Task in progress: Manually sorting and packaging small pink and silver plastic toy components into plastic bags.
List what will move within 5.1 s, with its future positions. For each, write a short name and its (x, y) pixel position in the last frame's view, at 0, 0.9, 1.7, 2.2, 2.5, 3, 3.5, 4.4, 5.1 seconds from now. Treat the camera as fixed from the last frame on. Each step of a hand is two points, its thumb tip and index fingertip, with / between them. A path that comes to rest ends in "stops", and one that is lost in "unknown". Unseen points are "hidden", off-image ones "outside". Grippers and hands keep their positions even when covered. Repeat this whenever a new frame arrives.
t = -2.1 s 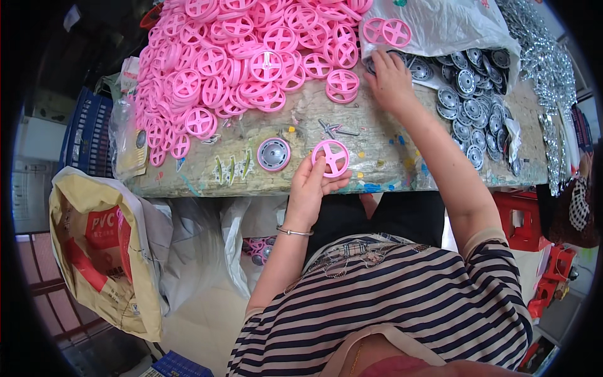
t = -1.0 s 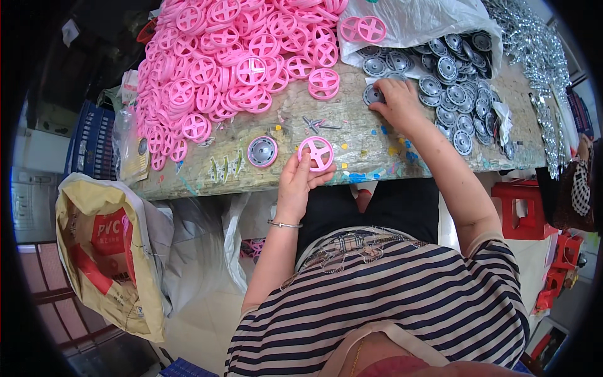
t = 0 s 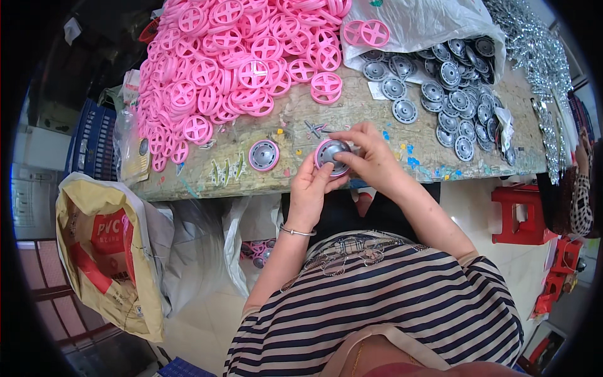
pink spoked wheel: (333, 157) (235, 159) (240, 152) stops
silver hubcap disc: (334, 156) (236, 159) (239, 152) stops
pink spoked wheel: (326, 85) (326, 85) (338, 158) (338, 153) (344, 155) (318, 158) (268, 142) stops
silver hubcap disc: (404, 111) (404, 111) (402, 108) (353, 139) (344, 156) (319, 158) (267, 140) stops
pink spoked wheel: (326, 93) (326, 93) (326, 93) (326, 93) (326, 93) (326, 93) (326, 93) (328, 137) (332, 138)
silver hubcap disc: (374, 72) (374, 72) (374, 72) (374, 72) (374, 72) (374, 72) (374, 72) (374, 72) (333, 138)
left hand: (328, 164)/(328, 147) (223, 158)/(228, 151) (334, 154)/(336, 143) (334, 156)/(337, 143) (338, 161)/(340, 144) (301, 154)/(305, 142) (259, 138)/(246, 127) (324, 143)/(325, 133) (331, 147)/(329, 128)
right hand: (342, 153)/(337, 134) (352, 113)/(351, 103) (381, 127)/(383, 116) (362, 134)/(359, 126) (349, 151)/(351, 138) (346, 133)/(345, 129) (365, 79)/(374, 62) (357, 91)/(358, 87) (345, 139)/(337, 116)

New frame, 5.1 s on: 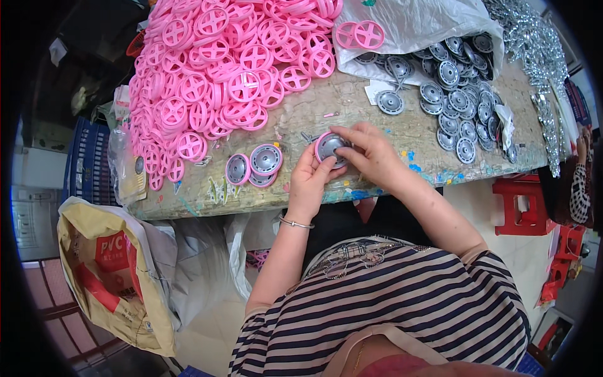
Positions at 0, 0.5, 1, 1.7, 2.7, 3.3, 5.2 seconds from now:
pink spoked wheel: (332, 151) (332, 154) (314, 151) (311, 146) stops
silver hubcap disc: (333, 151) (332, 156) (314, 151) (311, 146) stops
pink spoked wheel: (368, 35) (368, 35) (368, 35) (366, 39) (334, 149) (339, 153) (294, 149)
silver hubcap disc: (389, 102) (389, 102) (389, 102) (389, 102) (390, 92) (339, 155) (294, 149)
left hand: (331, 158)/(328, 138) (328, 160)/(328, 140) (306, 149)/(297, 136) (333, 162)/(332, 154) (328, 152)/(332, 140) (336, 159)/(332, 137) (320, 150)/(325, 137)
right hand: (345, 150)/(335, 127) (332, 151)/(330, 145) (368, 65)/(370, 43) (357, 52)/(367, 29) (388, 100)/(390, 97) (344, 152)/(344, 143) (358, 141)/(350, 114)

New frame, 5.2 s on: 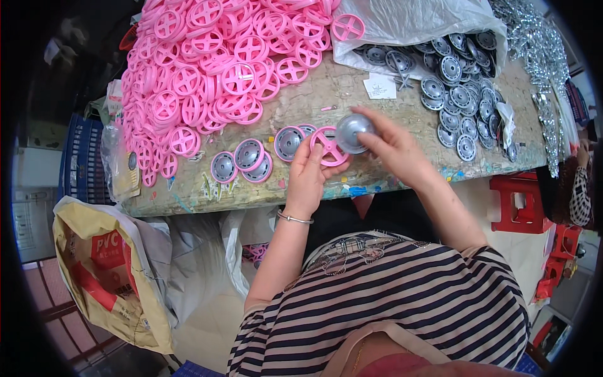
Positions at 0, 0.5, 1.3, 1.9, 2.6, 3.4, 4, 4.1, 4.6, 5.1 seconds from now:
pink spoked wheel: (290, 143) (290, 143) (290, 143) (293, 134) (250, 156) (237, 256) hidden hidden hidden hidden
silver hubcap disc: (290, 143) (290, 143) (290, 143) (293, 134) (249, 155) (235, 255) hidden hidden hidden hidden
pink spoked wheel: (329, 146) (336, 159) (274, 227) hidden hidden hidden hidden hidden hidden hidden
silver hubcap disc: (354, 133) (343, 154) (275, 228) hidden hidden hidden hidden hidden hidden hidden
white woven sack: (245, 242) (245, 242) (245, 242) (250, 247) (253, 248) (253, 263) (255, 250) (253, 251) (257, 274) (278, 246)
left hand: (317, 145)/(322, 131) (342, 172)/(338, 145) (265, 231)/(263, 215) (290, 255)/(278, 241) (289, 269)/(287, 262) (291, 271)/(289, 265) (270, 261)/(275, 256) (261, 256)/(266, 252) (240, 318)/(224, 326) (272, 276)/(268, 284)
right hand: (357, 136)/(348, 109) (348, 157)/(341, 133) (312, 214)/(306, 201) (297, 154)/(284, 125) (256, 172)/(237, 151) (248, 258)/(222, 243) (285, 260)/(292, 248) (284, 260)/(291, 248) (297, 258)/(311, 250) (300, 257)/(314, 251)

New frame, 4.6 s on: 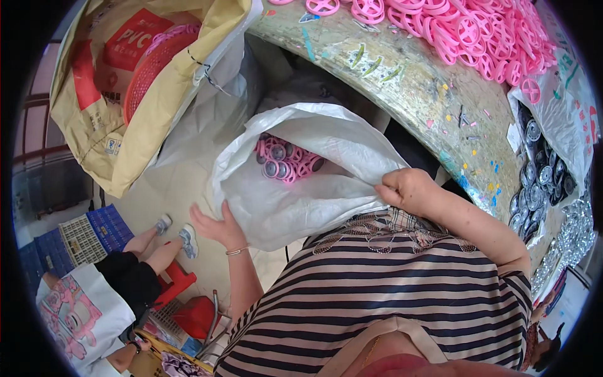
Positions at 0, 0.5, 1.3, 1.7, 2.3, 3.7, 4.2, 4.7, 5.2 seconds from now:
white woven sack: (306, 174) (320, 162) (325, 155) (340, 160) (343, 159) (351, 162) (361, 156) stops
left hand: (227, 205)/(204, 203) (281, 184)/(265, 188) (261, 151)/(266, 146) (284, 137)/(291, 128) (263, 139)/(237, 133) (343, 113)/(342, 104) (401, 166)/(399, 159) (433, 182)/(436, 179) (467, 130)/(470, 117)
right hand: (379, 191)/(389, 193) (382, 192)/(392, 197) (396, 184)/(406, 194) (431, 192)/(438, 197) (405, 193)/(405, 176) (422, 182)/(432, 162) (453, 115)/(454, 103) (455, 58)/(460, 56) (508, 116)/(497, 116)

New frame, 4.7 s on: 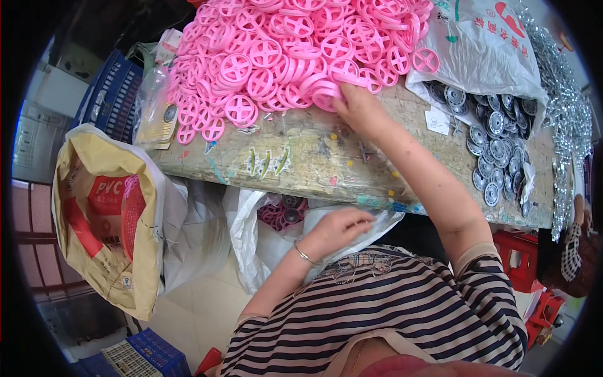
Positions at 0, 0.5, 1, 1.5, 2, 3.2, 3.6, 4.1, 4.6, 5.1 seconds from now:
pink spoked wheel: hidden (399, 117) (373, 172) (363, 166) (367, 171) (371, 185) (288, 213) hidden hidden hidden
silver hubcap disc: hidden hidden hidden hidden (448, 99) (371, 187) (289, 213) hidden hidden hidden
pink spoked wheel: hidden (380, 118) (380, 118) (380, 118) (380, 118) (380, 118) (377, 119) (358, 180) (365, 179) (369, 175)
silver hubcap disc: hidden hidden hidden hidden hidden (452, 102) (452, 102) (452, 102) (444, 102) (379, 177)
left hand: (367, 225)/(371, 219) (365, 166)/(366, 149) (364, 171)/(367, 164) (355, 168)/(358, 161) (359, 172)/(361, 165) (362, 188)/(364, 171) (280, 205)/(281, 198) (359, 178)/(355, 163) (359, 177)/(366, 168) (365, 182)/(366, 167)
right hand: (333, 100)/(340, 91) (409, 113)/(404, 119) (451, 103)/(462, 92) (435, 107)/(444, 92) (448, 102)/(451, 97) (373, 183)/(369, 175) (380, 139)/(383, 127) (380, 168)/(375, 169) (437, 103)/(453, 93) (378, 176)/(376, 155)

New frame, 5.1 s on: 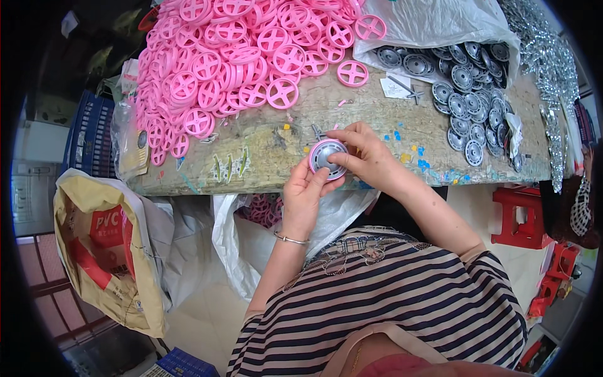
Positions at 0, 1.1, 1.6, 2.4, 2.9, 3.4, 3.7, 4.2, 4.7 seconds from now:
pink spoked wheel: (352, 74) (309, 158) (322, 155) (329, 168) (262, 210) hidden hidden hidden hidden
silver hubcap disc: (389, 57) (389, 57) (385, 53) (327, 170) (262, 210) hidden hidden hidden hidden
pink spoked wheel: (283, 93) (283, 93) (283, 93) (283, 93) (283, 93) (292, 113) (312, 155) (320, 164) (319, 159)
left hand: (323, 167)/(323, 151) (295, 165)/(299, 148) (309, 155)/(318, 144) (321, 173)/(321, 154) (257, 208)/(254, 198) (279, 172)/(285, 160) (302, 149)/(307, 137) (311, 155)/(317, 148) (311, 159)/(316, 148)
right hand: (336, 157)/(329, 136) (321, 164)/(325, 154) (387, 63)/(388, 52) (333, 172)/(328, 157) (304, 126)/(300, 109) (305, 119)/(286, 101) (367, 102)/(358, 82) (395, 59)/(408, 44) (398, 74)/(401, 53)

